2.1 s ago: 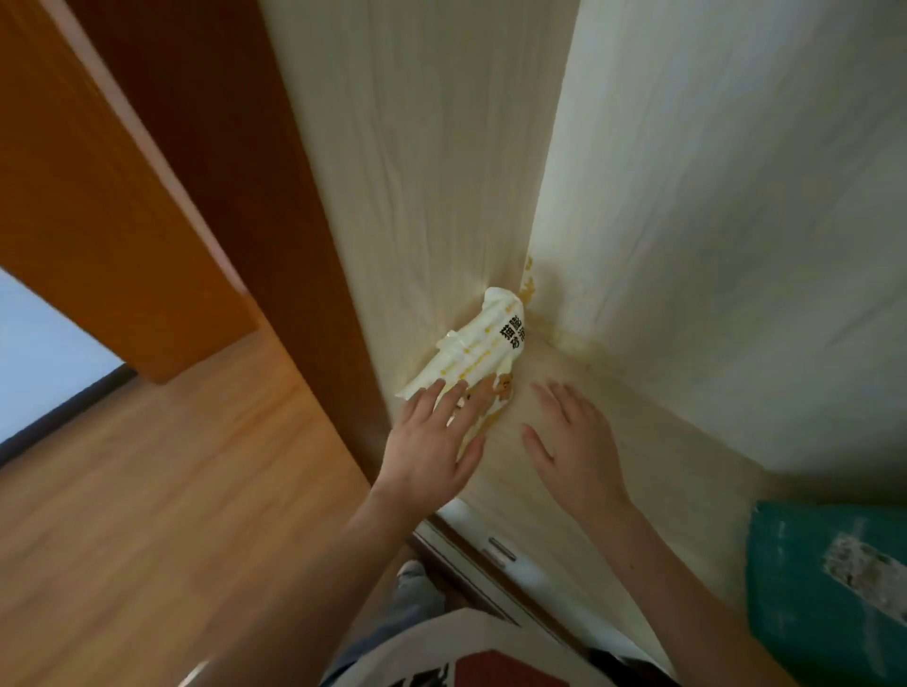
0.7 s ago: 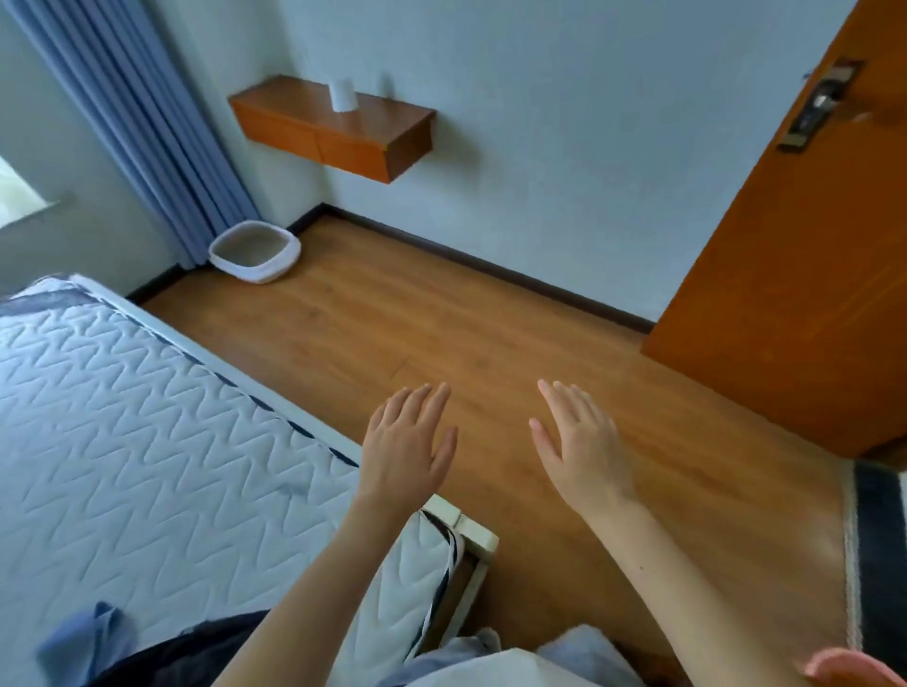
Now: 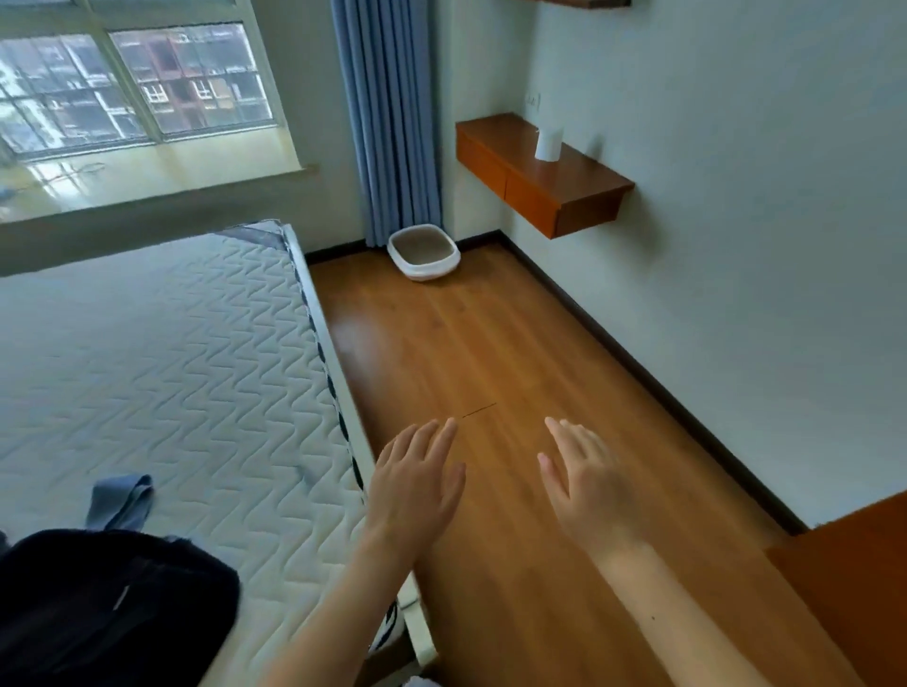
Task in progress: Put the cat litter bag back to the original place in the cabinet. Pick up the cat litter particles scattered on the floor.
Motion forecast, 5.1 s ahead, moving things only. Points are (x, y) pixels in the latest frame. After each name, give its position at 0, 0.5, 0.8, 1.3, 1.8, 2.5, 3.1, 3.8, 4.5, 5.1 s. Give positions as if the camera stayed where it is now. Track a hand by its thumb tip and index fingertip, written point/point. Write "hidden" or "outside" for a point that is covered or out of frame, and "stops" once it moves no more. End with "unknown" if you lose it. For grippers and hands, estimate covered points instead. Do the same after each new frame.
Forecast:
left hand: (460, 460)/(450, 426) (451, 395)/(440, 375) (413, 305)/(405, 293) (425, 228)/(418, 223) (429, 162)/(421, 160) (392, 127)/(390, 123) (400, 149)/(395, 147) (406, 231)/(404, 228) (409, 275)/(410, 276) (415, 288)/(415, 288)
right hand: (541, 455)/(548, 424) (514, 383)/(514, 365) (479, 293)/(480, 281) (478, 220)/(479, 215) (472, 163)/(472, 158) (436, 128)/(438, 126) (438, 143)/(438, 142) (433, 228)/(433, 225) (429, 262)/(425, 260) (431, 277)/(425, 284)

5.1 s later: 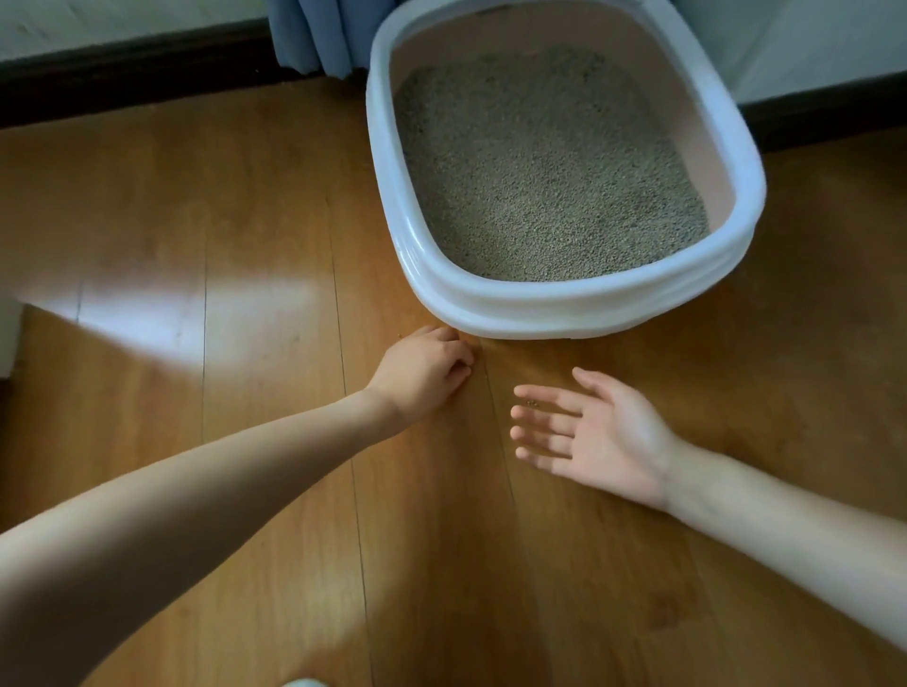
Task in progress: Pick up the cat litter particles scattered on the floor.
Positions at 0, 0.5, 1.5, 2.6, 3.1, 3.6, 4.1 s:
left hand: (461, 373)/(461, 373) (465, 354)/(456, 363) (531, 417)/(531, 417) (394, 331)/(393, 332) (412, 325)/(399, 338) (388, 299)/(383, 302) (407, 317)/(397, 329)
right hand: (564, 375)/(515, 397) (566, 377)/(518, 391) (504, 392)/(469, 387) (496, 408)/(447, 415) (491, 383)/(441, 417) (500, 376)/(448, 411) (513, 360)/(457, 395)

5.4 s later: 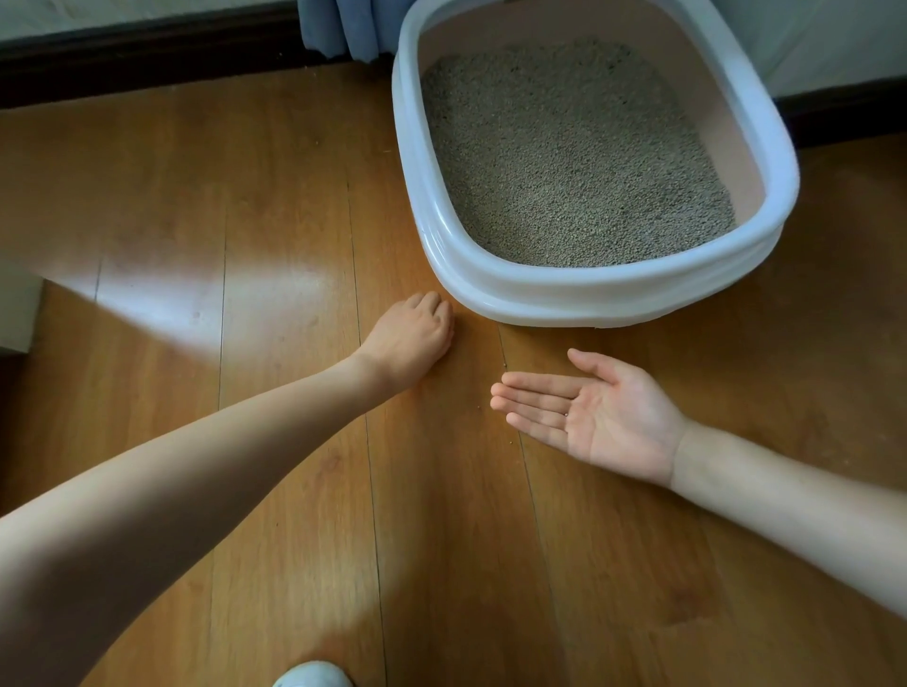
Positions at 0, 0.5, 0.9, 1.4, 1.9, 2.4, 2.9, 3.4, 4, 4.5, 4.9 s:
small bunch of grey cat litter granules: hidden hidden hidden (619, 414) (618, 415) (608, 413) (617, 413) (633, 418) (633, 420) (641, 421) (647, 423)
left hand: (444, 325)/(430, 332) (508, 367)/(494, 373) (572, 396)/(558, 396) (443, 402)/(449, 395) (487, 396)/(471, 409) (454, 396)/(453, 393) (481, 388)/(468, 394) (507, 362)/(490, 370) (502, 359)/(491, 362) (605, 397)/(591, 397) (518, 371)/(517, 374)
right hand: (555, 354)/(497, 386) (551, 367)/(506, 380) (538, 370)/(525, 372) (583, 362)/(537, 368) (580, 364)/(533, 370) (573, 365)/(527, 371) (580, 365)/(535, 371) (599, 367)/(552, 372) (600, 369)/(554, 374) (585, 372)/(559, 375) (614, 375)/(569, 374)

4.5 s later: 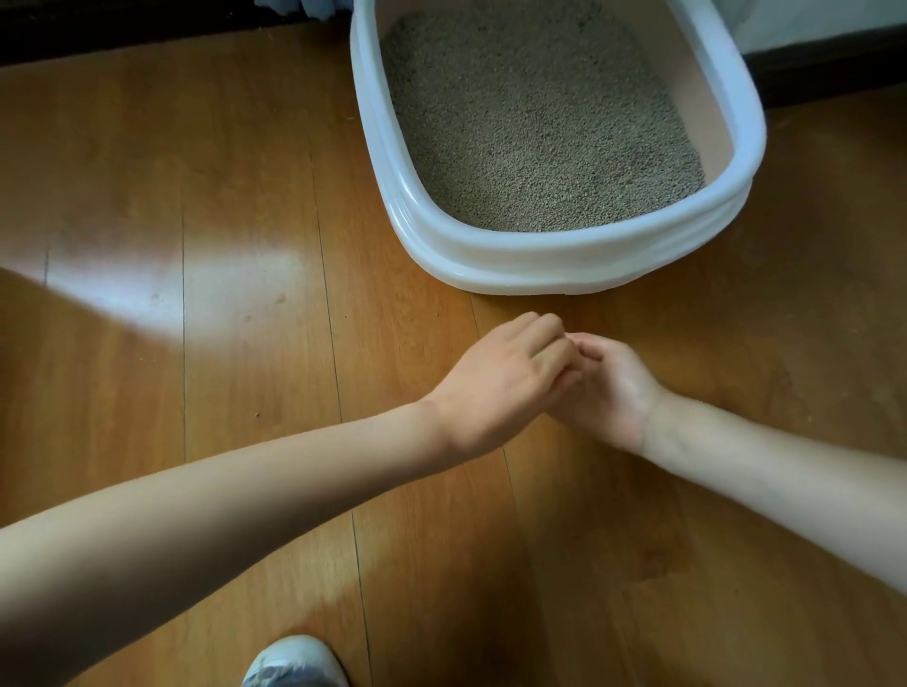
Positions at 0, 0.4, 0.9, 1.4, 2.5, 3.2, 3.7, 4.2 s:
small bunch of grey cat litter granules: (610, 386) (616, 387) (632, 388) (628, 388) (626, 397) (631, 400) (627, 402) hidden
left hand: (573, 362)/(560, 363) (489, 341)/(487, 344) (495, 381)/(492, 340) (499, 349)/(487, 354) (498, 362)/(497, 341) (526, 359)/(517, 362) (511, 349)/(515, 356) (578, 373)/(587, 378)
right hand: (556, 339)/(529, 343) (584, 341)/(539, 341) (600, 340)/(552, 339) (597, 340)/(551, 341) (594, 356)/(549, 356) (599, 360)/(554, 361) (599, 361)/(552, 364) (564, 360)/(541, 359)

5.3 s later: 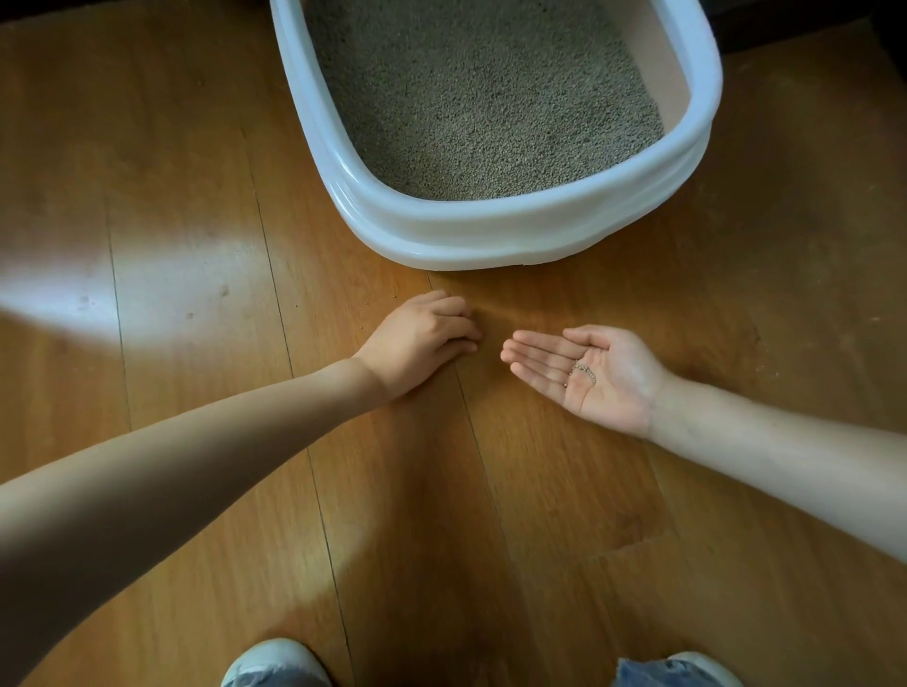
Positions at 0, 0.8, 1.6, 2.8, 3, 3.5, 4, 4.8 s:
small bunch of grey cat litter granules: (584, 371) hidden (583, 374) (583, 372) (579, 374) (585, 380) (583, 378) (601, 378)
left hand: (475, 339)/(471, 336) (547, 353)/(546, 354) (442, 338)/(447, 333) (379, 305)/(365, 265) (410, 331)/(382, 280) (483, 374)/(482, 319) (456, 335)/(456, 333) (487, 345)/(499, 323)
right hand: (557, 337)/(508, 343) (519, 333)/(510, 339) (554, 339)/(509, 348) (555, 340)/(509, 350) (551, 341)/(504, 351) (558, 345)/(510, 355) (555, 345)/(509, 355) (573, 344)/(528, 352)

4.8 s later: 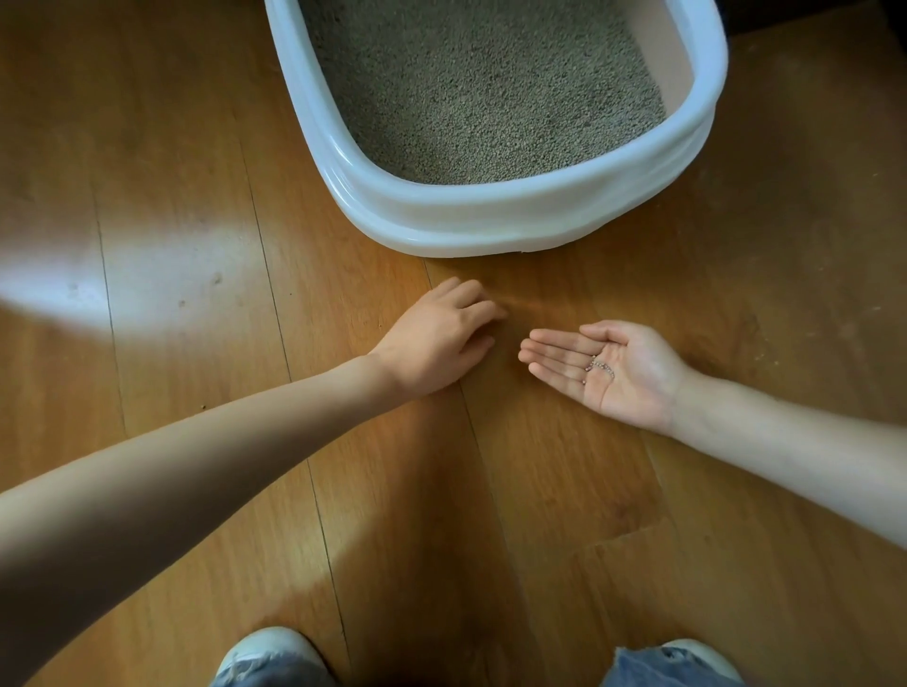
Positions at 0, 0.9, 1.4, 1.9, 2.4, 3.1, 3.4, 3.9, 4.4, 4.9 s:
small bunch of grey cat litter granules: (599, 367) (598, 370) (589, 372) (591, 373) (584, 376) (573, 381) (564, 382) (575, 385) (585, 385) hidden
left hand: (484, 334)/(496, 312) (489, 339)/(507, 318) (471, 339)/(475, 301) (475, 320)/(464, 325) (518, 349)/(525, 354) (369, 342)/(369, 328) (368, 332)/(369, 323) (445, 336)/(439, 338) (453, 339)/(450, 335) (510, 329)/(497, 337)
right hand: (571, 333)/(526, 341) (568, 336)/(522, 346) (561, 339)/(515, 349) (564, 340)/(517, 351) (542, 342)/(513, 356) (544, 352)/(496, 365) (534, 353)/(487, 368) (545, 354)/(498, 369) (557, 356)/(509, 369) (549, 353)/(508, 366)

